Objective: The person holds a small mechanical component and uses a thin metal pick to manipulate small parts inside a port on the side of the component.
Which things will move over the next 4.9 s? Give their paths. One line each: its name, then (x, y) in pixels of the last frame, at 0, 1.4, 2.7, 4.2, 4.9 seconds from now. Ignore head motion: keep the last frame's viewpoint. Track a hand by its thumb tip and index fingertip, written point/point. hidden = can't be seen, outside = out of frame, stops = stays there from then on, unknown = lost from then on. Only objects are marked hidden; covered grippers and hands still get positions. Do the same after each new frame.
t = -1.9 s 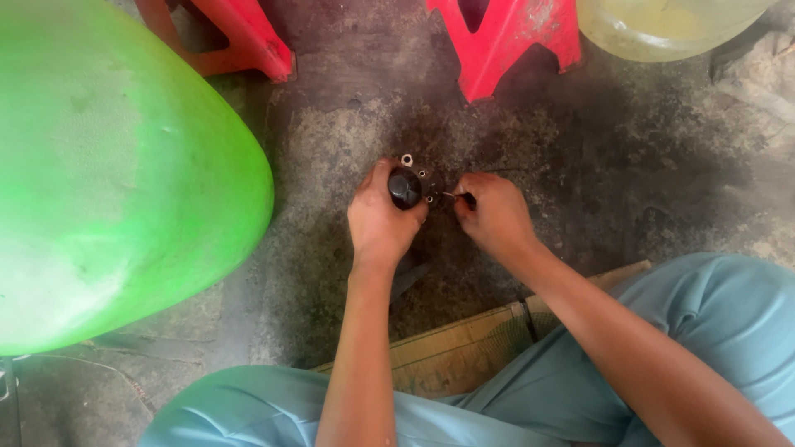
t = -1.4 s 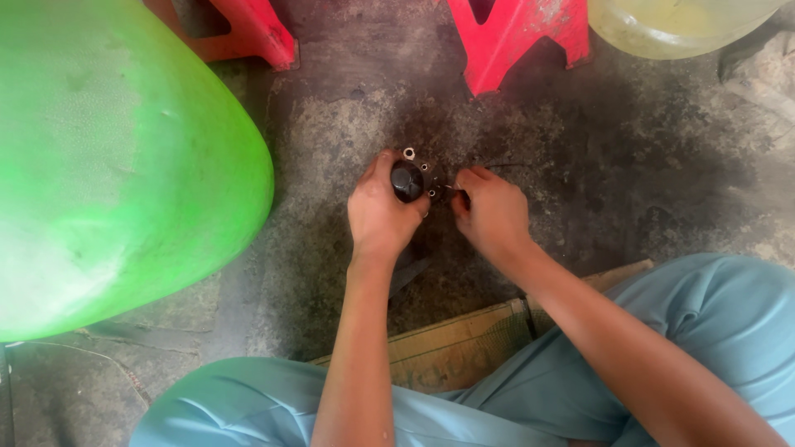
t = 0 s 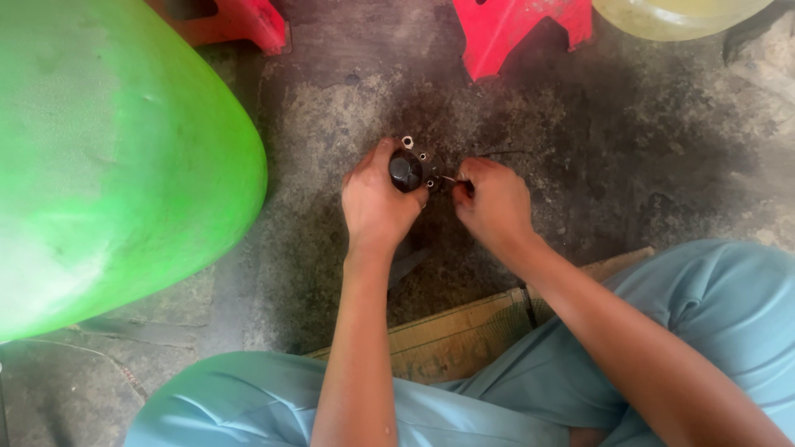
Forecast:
left hand: (421, 188)/(400, 144) (420, 190)/(401, 151) (423, 190)/(400, 151) (428, 183)/(401, 139) (431, 196)/(408, 162)
right hand: (467, 190)/(469, 187) (479, 199)/(456, 177) (482, 200)/(465, 182) (466, 188)/(462, 194) (471, 178)/(467, 178)

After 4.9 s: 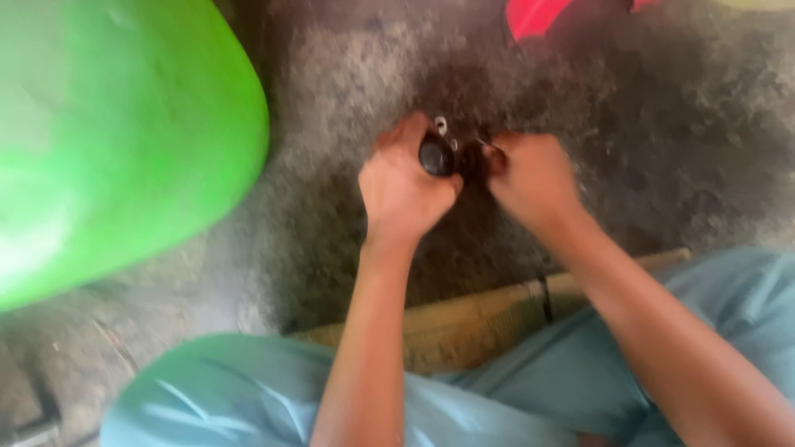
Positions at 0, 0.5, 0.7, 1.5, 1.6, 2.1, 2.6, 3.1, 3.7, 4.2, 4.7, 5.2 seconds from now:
black metal mechanical component: (441, 154) (437, 142) (437, 141) (439, 141) (438, 142) (439, 148) (439, 146) (438, 146) (439, 145) (439, 146) (430, 142) (432, 139)
thin metal pick: (484, 145) (481, 165) (477, 166) (477, 164) (479, 158) (476, 166) (474, 173) (471, 174) (471, 171) (470, 171) (483, 169) (469, 178)
left hand: (454, 174)/(432, 134) (450, 164)/(431, 119) (448, 163)/(431, 119) (450, 163)/(434, 120) (451, 162)/(433, 123) (451, 169)/(431, 127) (450, 166)/(434, 126) (447, 168)/(432, 126) (452, 168)/(436, 122) (451, 178)/(437, 130) (443, 158)/(414, 100) (439, 159)/(431, 107)
right hand: (497, 157)/(493, 156) (494, 172)/(488, 170) (488, 172)/(495, 174) (485, 168)/(492, 174) (491, 168)/(495, 170) (485, 174)/(492, 173) (483, 175)/(490, 177) (480, 182)/(481, 183) (478, 180)/(481, 185) (483, 180)/(486, 182) (505, 181)/(485, 166) (476, 188)/(482, 179)

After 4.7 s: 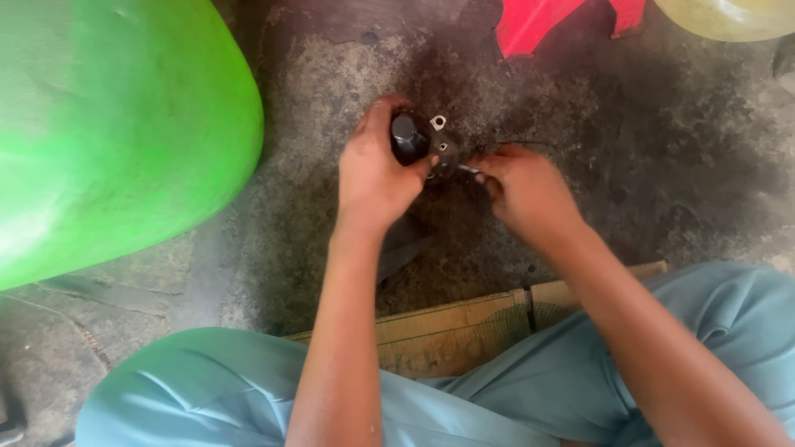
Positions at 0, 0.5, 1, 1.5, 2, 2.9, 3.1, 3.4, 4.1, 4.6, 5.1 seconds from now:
black metal mechanical component: (420, 140) (422, 138) (423, 137) (424, 137) (425, 136) (423, 137) (424, 138) (423, 135) (426, 137) (424, 136) (442, 133)
thin metal pick: (471, 170) (457, 178) (461, 173) (457, 189) (453, 190) (453, 191) (456, 184) (448, 186) (467, 176) (468, 168) (548, 95)
left hand: (432, 157)/(405, 99) (428, 158)/(422, 107) (432, 160)/(423, 105) (432, 162)/(424, 108) (432, 158)/(424, 104) (432, 160)/(424, 106) (431, 160)/(425, 108) (431, 157)/(423, 104) (431, 162)/(425, 107) (429, 160)/(423, 105) (443, 154)/(440, 90)
right hand: (492, 182)/(473, 167) (464, 189)/(470, 179) (468, 189)/(468, 184) (465, 192)/(469, 185) (462, 201)/(466, 192) (462, 195)/(466, 188) (463, 195)/(471, 190) (460, 195)/(467, 187) (467, 189)/(474, 184) (471, 186)/(475, 183) (556, 105)/(564, 114)

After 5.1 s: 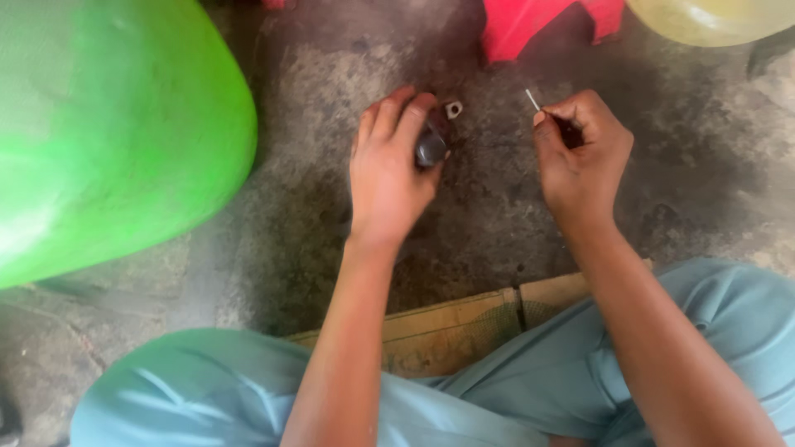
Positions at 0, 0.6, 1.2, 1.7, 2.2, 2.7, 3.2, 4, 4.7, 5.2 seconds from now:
black metal mechanical component: (434, 140) (449, 144) (411, 146) (415, 148) (412, 145) (416, 146) (417, 144) (419, 143) stops
thin metal pick: (534, 103) (539, 93) (467, 163) (442, 177) (430, 177) (439, 171) (434, 174) hidden hidden (439, 174)
left hand: (435, 161)/(430, 100) (422, 175)/(446, 112) (417, 161)/(400, 75) (418, 128)/(416, 110) (421, 131)/(411, 107) (425, 134)/(413, 108) (428, 130)/(420, 107) (433, 132)/(420, 104) (437, 134)/(424, 104) (435, 131)/(414, 98)
right hand: (542, 113)/(550, 121) (548, 102)/(556, 109) (480, 169)/(479, 160) (446, 185)/(455, 184) (439, 192)/(448, 184) (450, 187)/(459, 178) (441, 190)/(451, 178) (453, 189)/(455, 173) (447, 185)/(451, 171) (447, 185)/(457, 176)

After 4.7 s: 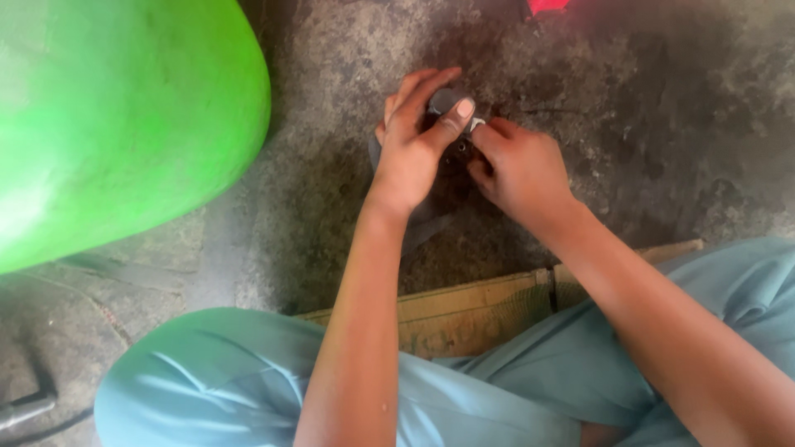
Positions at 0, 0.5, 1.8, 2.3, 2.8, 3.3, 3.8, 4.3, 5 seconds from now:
left hand: (471, 109)/(458, 75) (469, 105)/(446, 68) (465, 104)/(443, 69) (463, 101)/(449, 66) (464, 103)/(447, 67) (461, 99)/(447, 63) (458, 106)/(436, 68) (459, 108)/(441, 69) (463, 107)/(443, 67)
right hand: (478, 165)/(483, 149) (478, 165)/(490, 155) (485, 176)/(498, 165) (479, 176)/(489, 166) (478, 174)/(486, 163) (473, 177)/(483, 167) (471, 175)/(478, 168) (471, 171)/(476, 165) (469, 167)/(470, 164)

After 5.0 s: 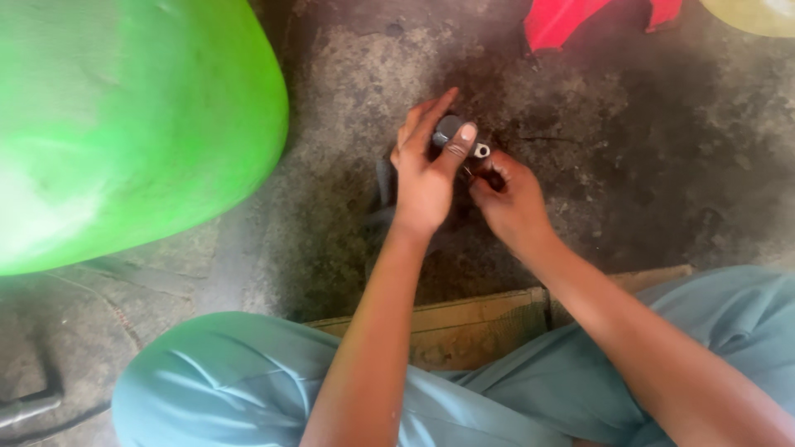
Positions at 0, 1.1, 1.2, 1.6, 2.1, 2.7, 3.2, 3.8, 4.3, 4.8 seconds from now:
black metal mechanical component: (456, 138) (451, 139) (451, 138) (454, 140) (453, 138) (452, 138) (452, 138) (463, 140) (499, 159) (417, 114)
thin metal pick: (470, 174) (466, 178) (466, 176) (466, 176) (470, 168) (480, 170) (473, 173) (551, 129) (603, 93) (583, 95)
left hand: (470, 130)/(452, 93) (471, 131)/(445, 90) (470, 128)/(446, 87) (471, 132)/(447, 90) (470, 130)/(450, 91) (469, 130)/(444, 90) (469, 131)/(449, 92) (483, 149)/(462, 97) (471, 160)/(522, 106) (437, 107)/(396, 68)
right hand: (475, 185)/(475, 181) (476, 192)/(474, 184) (477, 190)/(475, 181) (479, 191)/(476, 182) (476, 175)/(477, 170) (483, 179)/(486, 172) (484, 182)/(485, 171) (554, 133)/(557, 128) (613, 104)/(621, 102) (589, 109)/(597, 107)

